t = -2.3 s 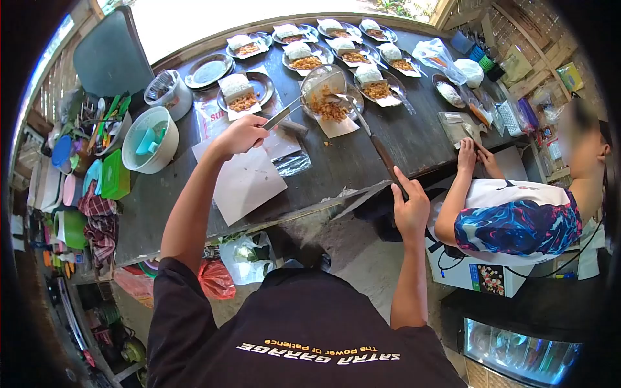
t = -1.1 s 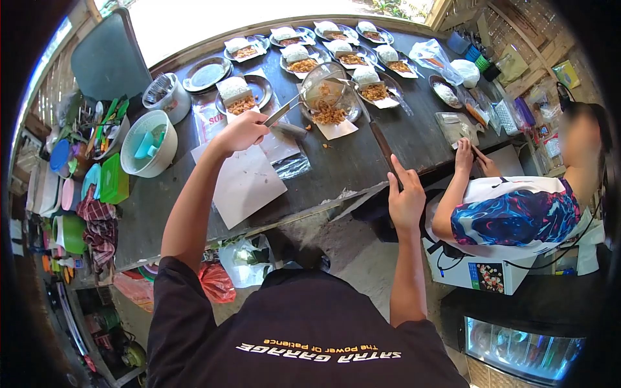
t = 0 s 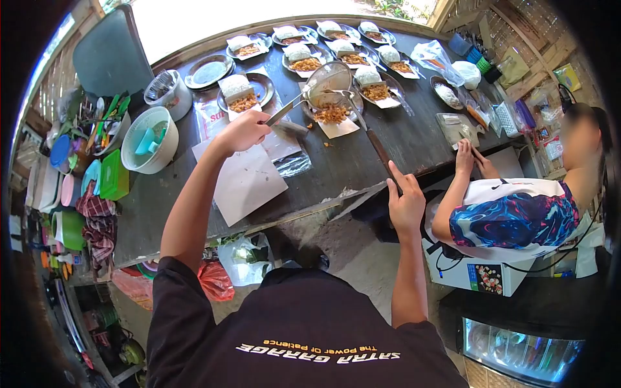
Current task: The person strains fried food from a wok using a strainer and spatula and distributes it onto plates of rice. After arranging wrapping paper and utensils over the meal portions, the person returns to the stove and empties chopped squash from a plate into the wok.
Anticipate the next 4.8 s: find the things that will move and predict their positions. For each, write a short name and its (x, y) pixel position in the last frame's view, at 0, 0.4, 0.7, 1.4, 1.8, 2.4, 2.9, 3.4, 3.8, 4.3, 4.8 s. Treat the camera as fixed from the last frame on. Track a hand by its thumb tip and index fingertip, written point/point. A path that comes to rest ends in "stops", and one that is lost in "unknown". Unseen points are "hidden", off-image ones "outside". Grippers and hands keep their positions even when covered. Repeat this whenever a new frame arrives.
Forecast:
metal mesh strainer: (315, 89) (316, 85) (316, 85) (315, 85) (319, 86) (323, 88) (320, 83) (312, 82) (309, 82) (305, 79) (286, 81)
metal spatula with wooden handle: (368, 130) (365, 134) (367, 135) (368, 134) (372, 131) (374, 132) (370, 134) (375, 134) (369, 141) (370, 145) (362, 143)
left hand: (266, 131)/(271, 130) (270, 129)/(264, 134) (272, 128)/(265, 134) (268, 130)/(271, 131) (269, 129)/(268, 131) (263, 127)/(262, 123) (262, 125)/(260, 125) (265, 134)/(268, 136) (270, 139)/(277, 136) (266, 138)/(274, 132) (250, 148)/(258, 148)
right hand: (390, 182)/(392, 163) (392, 185)/(393, 166) (395, 186)/(395, 167) (393, 180)/(396, 166) (401, 179)/(402, 162) (405, 178)/(406, 161) (401, 182)/(402, 164) (396, 183)/(399, 166) (392, 190)/(395, 175) (395, 194)/(397, 177) (389, 192)/(388, 175)

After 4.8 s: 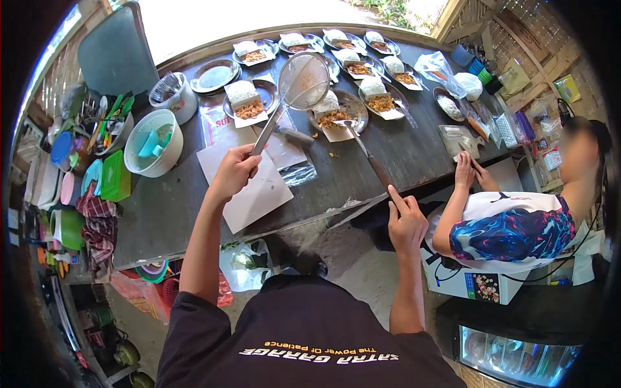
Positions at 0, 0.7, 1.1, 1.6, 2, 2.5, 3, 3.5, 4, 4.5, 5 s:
metal mesh strainer: (297, 91) (306, 97) (318, 99) (251, 135) (157, 332) outside outside outside (71, 350) (49, 316) (48, 300)
metal spatula with wooden handle: (369, 155) (379, 155) (381, 159) (372, 233) (282, 340) outside outside (95, 368) (63, 332) (43, 297) (41, 289)
left hand: (260, 157)/(267, 157) (267, 163)/(275, 158) (287, 162)/(297, 156) (237, 287)/(244, 264) outside outside outside outside unknown
right hand: (394, 204)/(393, 187) (401, 204)/(404, 186) (393, 211)/(391, 199) (385, 287)/(379, 272) (324, 370)/(318, 356) outside outside (103, 379)/(101, 372) (69, 342)/(67, 336) (47, 304)/(44, 299) (42, 289)/(40, 288)

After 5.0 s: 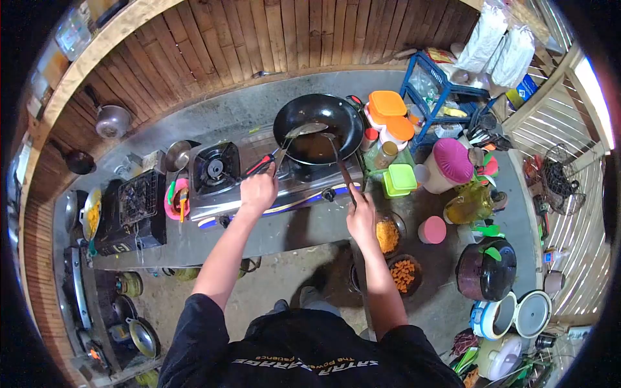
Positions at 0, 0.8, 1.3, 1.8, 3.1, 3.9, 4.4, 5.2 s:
metal mesh strainer: (296, 137) (312, 131) (316, 130) (316, 130) hidden hidden hidden hidden
left hand: (274, 179)/(271, 165) (293, 174)/(279, 166) (281, 246)/(283, 243) (246, 307)/(249, 305) outside outside outside unknown
right hand: (353, 205)/(353, 185) (340, 190)/(350, 175) (334, 296)/(338, 292) (252, 383)/(257, 381) outside outside unknown

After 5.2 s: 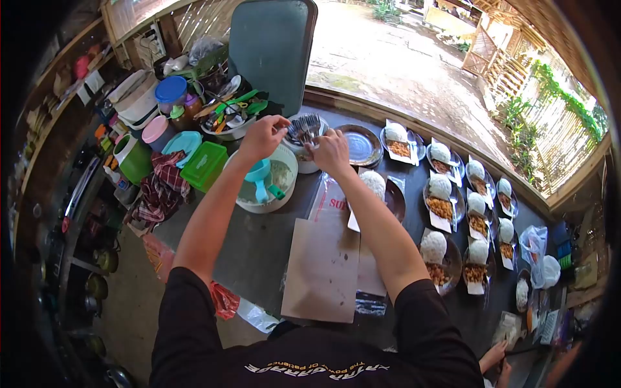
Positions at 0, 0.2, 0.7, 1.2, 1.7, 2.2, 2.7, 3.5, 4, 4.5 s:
metal spoon: hidden hidden (338, 123) (388, 122) (386, 215) (396, 229) (396, 207) (395, 204) hidden hidden
metal fork: hidden hidden (310, 129) (343, 117) (384, 212) (395, 227) (401, 214) (400, 208) hidden hidden
left hand: (286, 130)/(286, 124) (299, 117)/(297, 113) (311, 120)/(304, 117) (335, 92)/(328, 93) (381, 207)/(383, 209) (387, 216)/(387, 213) (355, 198)/(348, 184) (357, 197)/(353, 181) (290, 118)/(290, 111) (300, 126)/(299, 121)
right hand: (308, 146)/(315, 143) (307, 138)/(313, 137) (351, 108)/(349, 111) (388, 113)/(386, 118) (385, 232)/(390, 204) (397, 249)/(400, 237) (400, 220)/(402, 215) (398, 206)/(403, 202) (325, 131)/(329, 120) (322, 118)/(323, 117)

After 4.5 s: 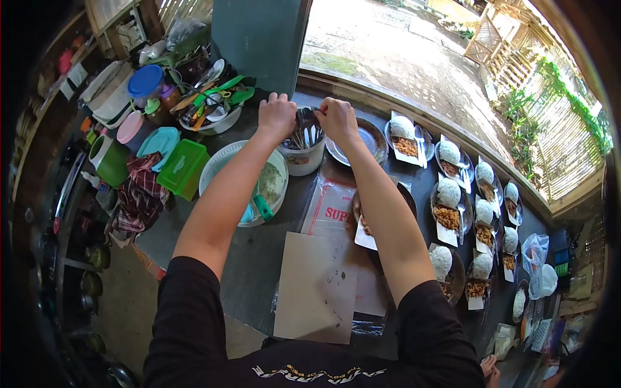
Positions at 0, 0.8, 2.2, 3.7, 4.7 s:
brown wrapping paper sheet: (316, 287) (316, 287) (316, 287) (316, 287) (327, 281)
kitchen knife: (387, 278) (387, 278) (387, 278) (386, 275) (415, 295)
metal spoon: (296, 126) (317, 101) (461, 292) (450, 295) (450, 295)
metal fork: (313, 124) (342, 107) (463, 293) (451, 299) (451, 299)
left hand: (291, 121)/(290, 114) (318, 74)/(314, 71) (430, 275)/(427, 260) (361, 256)/(359, 242) (317, 259)/(303, 232)
right hand: (319, 112)/(320, 110) (368, 77)/(369, 78) (456, 307)/(463, 300) (389, 287)/(398, 276) (393, 311)/(407, 299)

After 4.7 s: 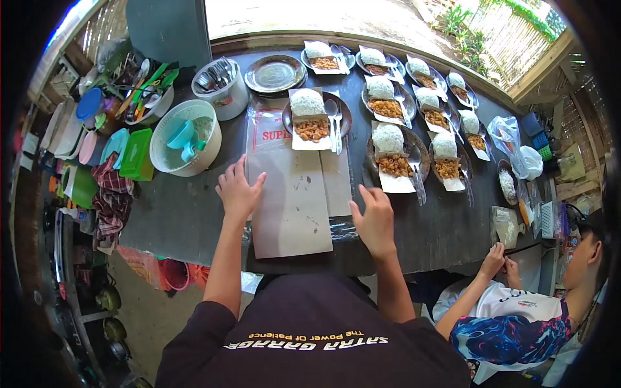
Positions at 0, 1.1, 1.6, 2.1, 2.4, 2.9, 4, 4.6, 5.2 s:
plate of rice and fried food: (316, 118) (323, 119) (329, 106) (330, 98) stops
brown wrapping paper sheet: (288, 202) (280, 209) (274, 225) (268, 227) (268, 228) (256, 229) (255, 187) (253, 180) (253, 180)
plastic Super Star wrapping paper pack: (301, 167) (293, 172) (286, 190) (282, 189) (281, 190) (268, 196) (265, 186) stops
metal spoon: (332, 118) (339, 119) (345, 106) (346, 99) (346, 100) (346, 100) (346, 100) (346, 100) hidden
metal fork: (339, 128) (344, 128) (350, 113) (353, 104) (350, 107) (350, 107) (350, 107) (350, 107) hidden
left hand: (263, 177)/(243, 157) (257, 191)/(235, 155) (249, 212)/(227, 176) (245, 215)/(223, 180) (243, 215)/(222, 181) (228, 217)/(212, 193) (248, 247)/(229, 215) (242, 256)/(227, 218) (241, 324)/(238, 318)
right hand: (354, 201)/(364, 185) (349, 136)/(359, 123) (356, 118)/(363, 111) (356, 112)/(364, 105) (345, 136)/(353, 123) (291, 206)/(300, 183) (281, 241)/(301, 211) (281, 240)/(295, 213) (348, 330)/(351, 324)

